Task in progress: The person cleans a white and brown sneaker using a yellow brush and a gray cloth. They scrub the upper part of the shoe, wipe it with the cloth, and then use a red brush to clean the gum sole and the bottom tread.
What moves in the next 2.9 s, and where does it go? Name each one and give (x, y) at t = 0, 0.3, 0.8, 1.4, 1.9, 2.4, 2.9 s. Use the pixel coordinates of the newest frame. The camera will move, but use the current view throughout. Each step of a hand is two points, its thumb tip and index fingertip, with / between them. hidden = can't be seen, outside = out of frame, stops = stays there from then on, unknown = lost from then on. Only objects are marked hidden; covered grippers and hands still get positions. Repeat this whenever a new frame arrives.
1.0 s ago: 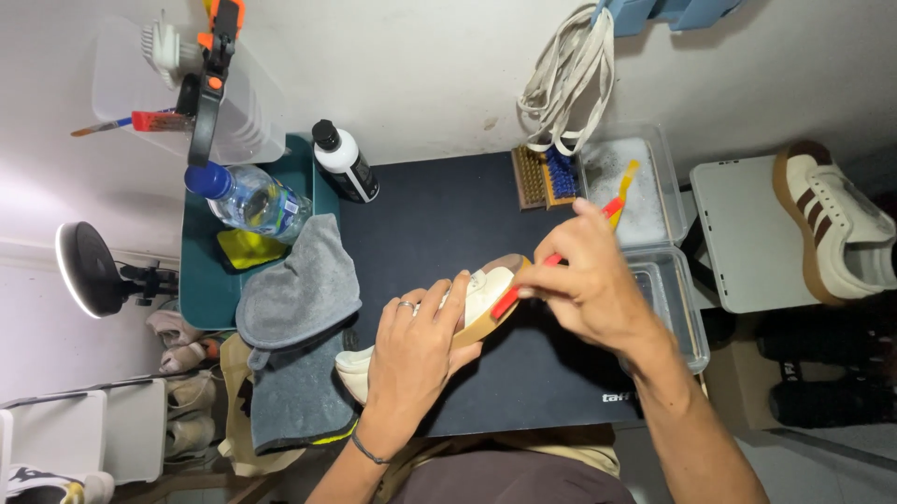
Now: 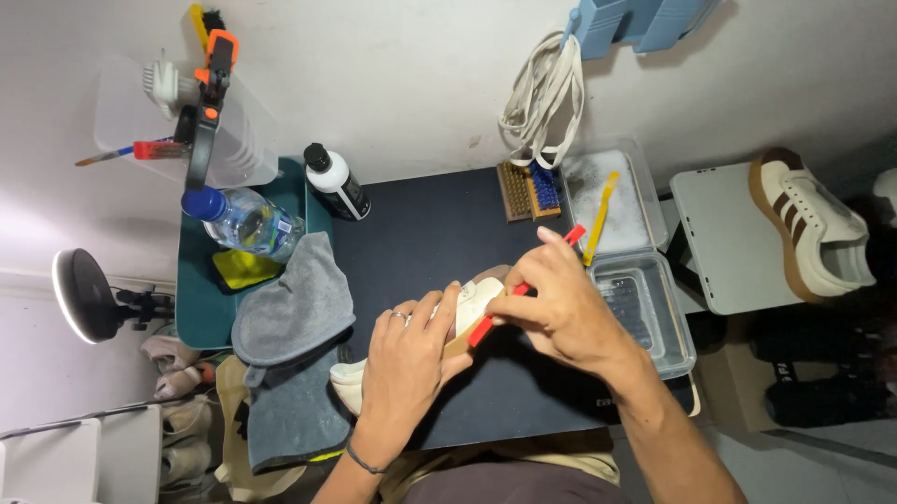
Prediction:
red toothbrush: (524, 287) (536, 285) (557, 277) (549, 284) (544, 272) (521, 282) (538, 294)
right hand: (508, 296)/(499, 305) (511, 296)/(504, 304) (522, 304)/(520, 293) (511, 312)/(513, 303) (510, 294)/(508, 294) (505, 295)/(493, 307) (513, 311)/(503, 309)

